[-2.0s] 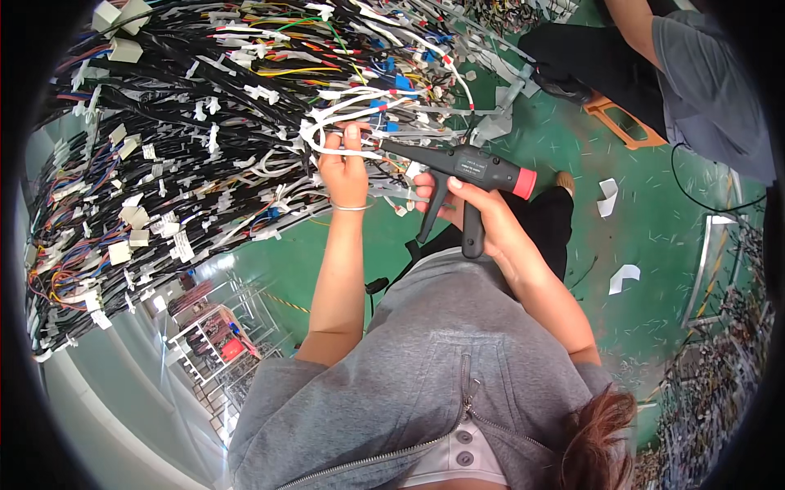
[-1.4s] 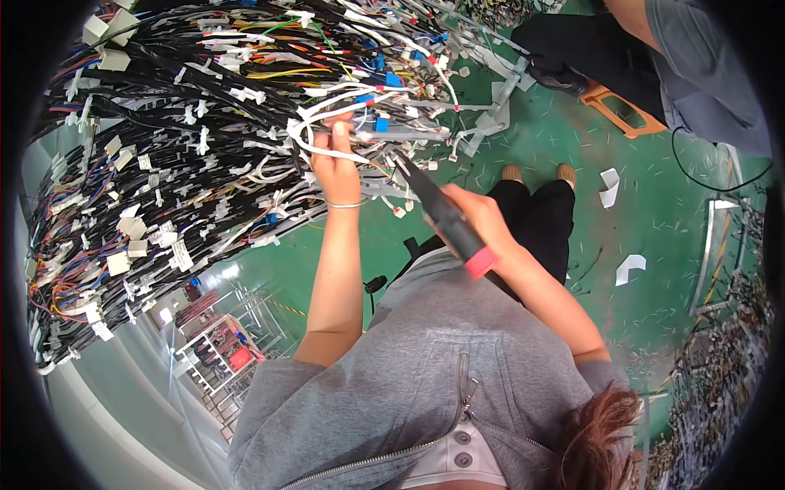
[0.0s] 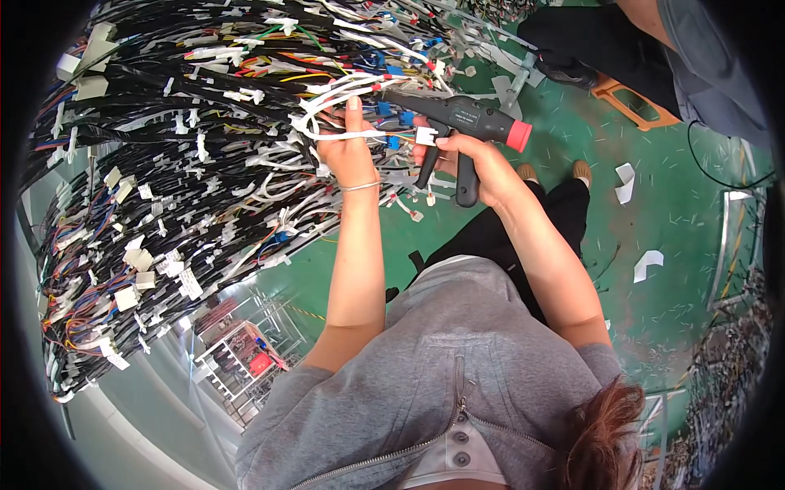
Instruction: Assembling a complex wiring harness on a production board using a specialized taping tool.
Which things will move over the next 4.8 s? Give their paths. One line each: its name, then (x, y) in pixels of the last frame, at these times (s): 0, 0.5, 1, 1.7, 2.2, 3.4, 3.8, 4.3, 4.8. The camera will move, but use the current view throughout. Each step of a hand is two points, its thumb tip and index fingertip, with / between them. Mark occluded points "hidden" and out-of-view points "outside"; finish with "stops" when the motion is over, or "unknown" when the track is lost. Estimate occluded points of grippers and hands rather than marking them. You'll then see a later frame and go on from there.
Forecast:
black cable tie gun with red cap: (467, 119) (499, 185) (570, 191) (579, 203) (580, 201) (582, 190) (588, 193) (584, 187) (560, 166)
black wiring harness with white branches: (302, 122) (306, 114) (308, 104) (302, 108) (301, 110) (292, 116) (291, 116) (292, 116) (286, 156)
left hand: (355, 99)/(338, 87) (385, 86)/(378, 82) (412, 90)/(414, 85) (410, 97)/(419, 94) (410, 99)/(420, 95) (401, 106)/(408, 104) (397, 107)/(404, 103) (397, 109)/(406, 103) (384, 138)/(388, 132)
right hand: (441, 137)/(422, 126) (509, 191)/(511, 162) (553, 198)/(547, 190) (566, 217)/(555, 200) (566, 214)/(553, 199) (567, 198)/(557, 187) (573, 203)/(563, 189) (568, 192)/(557, 189) (548, 177)/(559, 151)

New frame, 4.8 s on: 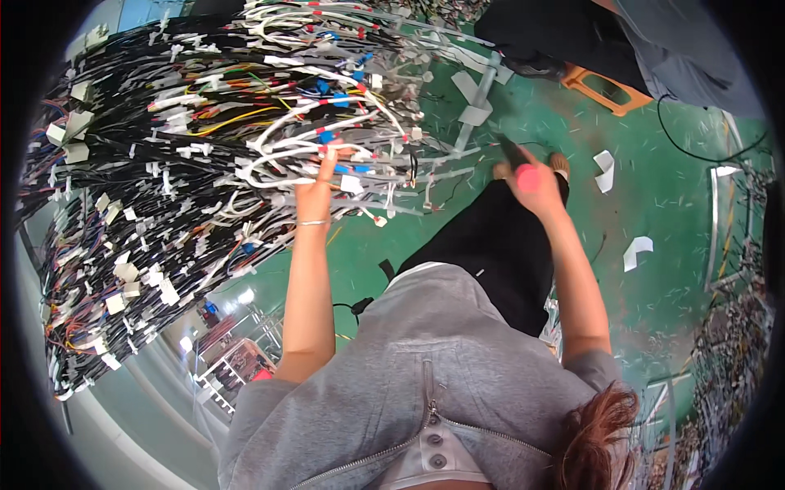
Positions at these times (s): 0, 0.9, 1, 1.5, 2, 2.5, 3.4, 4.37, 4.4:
black cable tie gun with red cap: (516, 159) (370, 216) (352, 224) (372, 219) (528, 184) (550, 170) (428, 216) (514, 143) (518, 132)
black wiring harness with white branches: hidden hidden hidden (283, 202) (277, 207) (219, 257) (240, 233) (229, 245) (227, 246)
left hand: (334, 150)/(341, 144) (331, 116)/(343, 83) (339, 68)/(345, 54) (339, 165)/(341, 149) (351, 240)/(356, 224) (316, 250)/(294, 228) (307, 267)/(306, 252) (316, 261)/(300, 236) (315, 262)/(300, 238)
right hand: (504, 172)/(515, 144) (352, 224)/(329, 180) (349, 229)/(326, 188) (382, 237)/(357, 195) (522, 204)/(510, 161) (536, 195)/(526, 145) (407, 263)/(388, 213) (516, 149)/(512, 128) (512, 147)/(508, 133)

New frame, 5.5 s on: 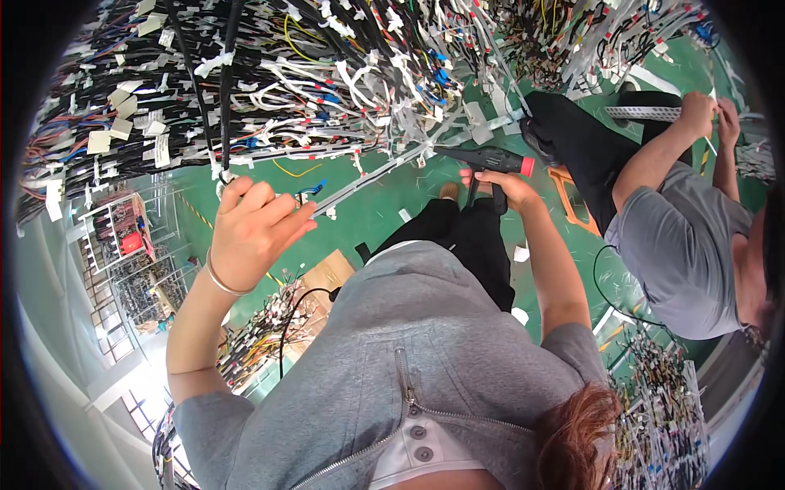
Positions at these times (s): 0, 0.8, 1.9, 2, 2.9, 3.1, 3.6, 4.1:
black cable tie gun with red cap: (493, 160) (483, 174) (458, 99) (460, 107) (366, 172) (366, 172) (375, 151) (482, 272)
black wiring harness with white branches: (224, 175) (219, 175) (400, 42) (376, 60) hidden hidden hidden hidden
black wiring harness with white branches: hidden hidden hidden hidden (449, 9) (472, 24) (473, 91) (446, 76)
left hand: (304, 226)/(309, 209) (295, 234)/(298, 217) (434, 83)/(434, 69) (416, 79)/(412, 76) (456, 35)/(443, 29) (475, 54)/(471, 36) (482, 138)/(481, 129) (459, 124)/(468, 129)
right hand: (478, 174)/(467, 167) (464, 184)/(454, 182) (439, 106)/(438, 95) (438, 110)/(439, 105) (348, 174)/(367, 138) (347, 173)/(367, 140) (357, 177)/(370, 155) (454, 269)/(460, 236)

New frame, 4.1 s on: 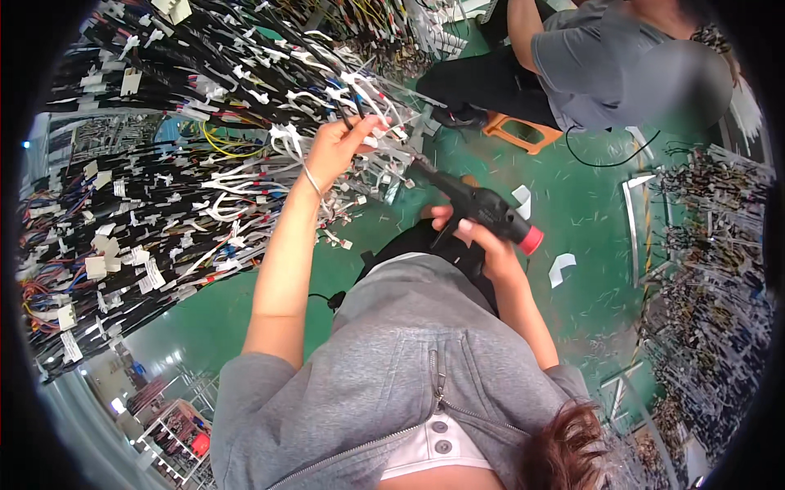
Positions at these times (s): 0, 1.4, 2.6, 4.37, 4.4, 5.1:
black cable tie gun with red cap: (483, 208) (419, 133) (405, 149) (474, 218) (477, 218) (518, 243)
black wiring harness with white branches: (337, 98) (300, 137) (302, 134) (310, 108) (309, 109) (351, 96)
left hand: (372, 122)/(383, 123) (334, 163)/(334, 156) (333, 163)/(338, 159) (358, 159)/(350, 138) (363, 153)/(355, 130) (422, 165)/(418, 143)
right hand: (460, 223)/(444, 199) (423, 150)/(393, 161) (404, 145)/(376, 176) (481, 226)/(480, 193) (482, 227)/(484, 194) (504, 249)/(508, 243)

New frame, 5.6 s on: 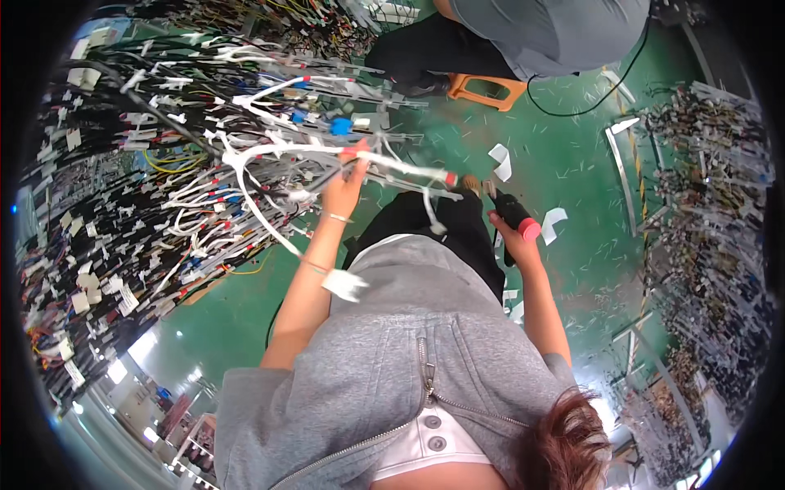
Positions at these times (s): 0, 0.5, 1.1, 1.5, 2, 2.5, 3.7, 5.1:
black cable tie gun with red cap: (513, 213) (493, 174) (500, 191) (514, 195) (517, 192) (536, 207) (504, 185) (271, 199)
black wiring harness with white branches: (234, 159) (211, 182) (213, 149) (221, 142) (223, 143) (228, 139) (288, 154) (210, 118)
left hand: (370, 159)/(366, 147) (358, 194)/(367, 183) (366, 190)/(385, 179) (380, 183)/(399, 173) (385, 181)/(405, 171) (378, 170)/(396, 162) (390, 183)/(408, 178) (240, 106)/(245, 99)
right hand: (495, 217)/(495, 213) (481, 191)/(474, 193) (489, 211)/(476, 204) (500, 211)/(487, 206) (502, 203)/(485, 196) (525, 216)/(519, 208) (503, 186)/(490, 206) (273, 207)/(264, 164)

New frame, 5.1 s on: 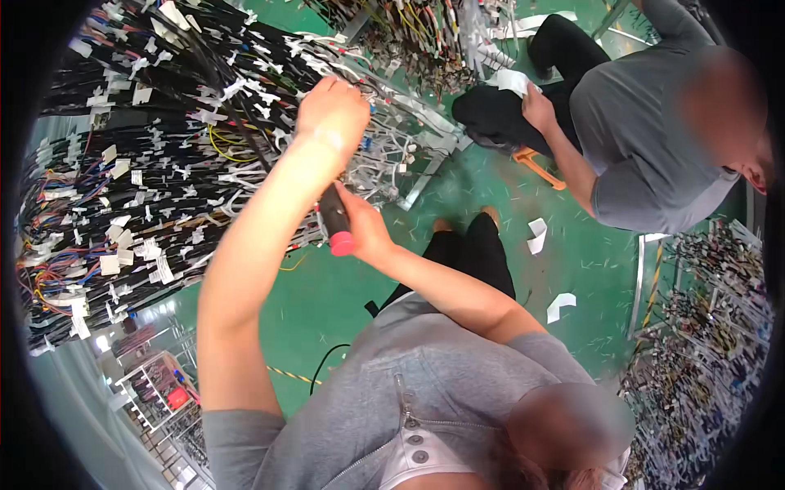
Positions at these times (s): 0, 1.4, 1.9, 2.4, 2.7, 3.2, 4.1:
black cable tie gun with red cap: (335, 216) (474, 223) (363, 182) (348, 221) (332, 247) (327, 263) (327, 199)
black wiring harness with white branches: (307, 116) (278, 138) hidden hidden hidden hidden hidden
left hand: (343, 119)/(349, 112) (339, 141)/(341, 130) (310, 122)/(318, 104) (291, 147)/(297, 137) (282, 160)/(294, 148) (280, 165)/(292, 162) (317, 92)/(312, 81)
right hand: (334, 224)/(340, 179) (457, 232)/(464, 212) (356, 196)/(368, 167) (345, 234)/(356, 193) (335, 259)/(338, 217) (330, 273)/(329, 237) (322, 209)/(340, 174)

